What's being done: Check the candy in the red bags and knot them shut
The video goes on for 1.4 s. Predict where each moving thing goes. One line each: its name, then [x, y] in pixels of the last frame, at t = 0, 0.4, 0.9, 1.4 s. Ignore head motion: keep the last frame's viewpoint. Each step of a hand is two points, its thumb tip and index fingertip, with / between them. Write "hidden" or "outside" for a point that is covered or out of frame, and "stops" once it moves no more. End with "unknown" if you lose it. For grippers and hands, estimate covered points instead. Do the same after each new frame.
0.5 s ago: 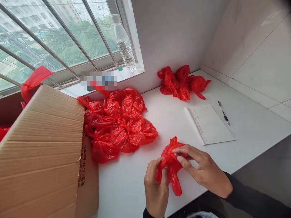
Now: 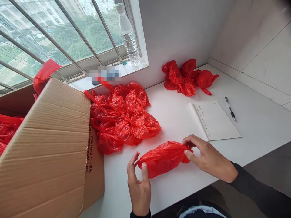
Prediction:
red plastic candy bag: [164, 158] [163, 157] [158, 159] [156, 170]
left hand: [144, 162]/[139, 152] [139, 160]/[141, 156] [153, 170]/[143, 164] [147, 170]/[141, 164]
right hand: [185, 150]/[182, 147] [190, 144]/[190, 146] [167, 165]/[164, 168] [172, 155]/[168, 159]

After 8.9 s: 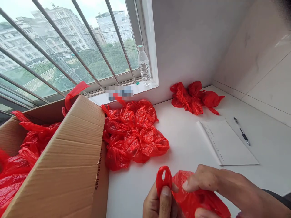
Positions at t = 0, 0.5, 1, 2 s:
red plastic candy bag: [193, 197] [177, 206] [181, 196] [185, 204]
right hand: [196, 213]/[189, 191] outside/[176, 189] [194, 215]/[199, 215] [179, 188]/[176, 192]

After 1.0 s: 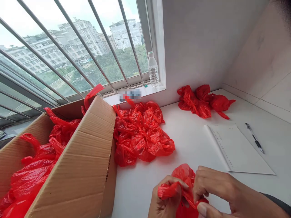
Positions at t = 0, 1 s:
red plastic candy bag: [185, 189] [189, 198]
left hand: [180, 186]/[187, 191] [185, 191]/[188, 197]
right hand: [196, 205]/[201, 207] [184, 183]/[180, 187]

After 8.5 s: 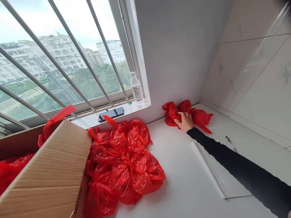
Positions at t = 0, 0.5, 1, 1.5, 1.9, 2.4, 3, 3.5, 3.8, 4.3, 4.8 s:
red plastic candy bag: [173, 113] [177, 132] [187, 179] outside outside outside outside outside outside [172, 217] outside

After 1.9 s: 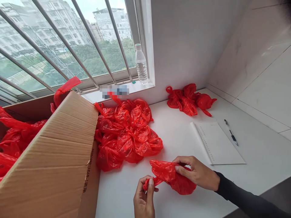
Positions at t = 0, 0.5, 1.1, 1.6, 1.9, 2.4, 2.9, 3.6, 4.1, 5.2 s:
red plastic candy bag: [174, 176] [173, 173] [173, 177] [164, 174] [164, 178] [164, 171] [164, 175] [169, 174] [162, 178] [168, 186]
left hand: [152, 180]/[154, 181] [156, 181]/[155, 174] [164, 177]/[164, 170] [153, 170]/[153, 172] [152, 170]/[153, 173] [157, 178]/[154, 166] [150, 177]/[149, 171] [155, 180]/[149, 185] [146, 181]/[148, 189] [149, 179]/[153, 173]
right hand: [174, 167]/[170, 172] [175, 163]/[173, 168] [174, 167]/[170, 171] [178, 172]/[173, 164] [176, 170]/[173, 168] [174, 172]/[172, 164] [182, 168]/[178, 159] [193, 173]/[193, 164] [174, 182]/[181, 194] [186, 184]/[177, 183]

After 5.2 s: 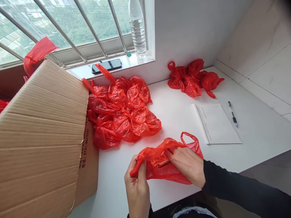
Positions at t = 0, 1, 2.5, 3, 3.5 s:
left hand: [144, 158]/[148, 152] [136, 179]/[138, 160] [146, 164]/[128, 150] unknown
right hand: [179, 160]/[171, 159] [179, 155]/[172, 155] [173, 156]/[169, 157] stops

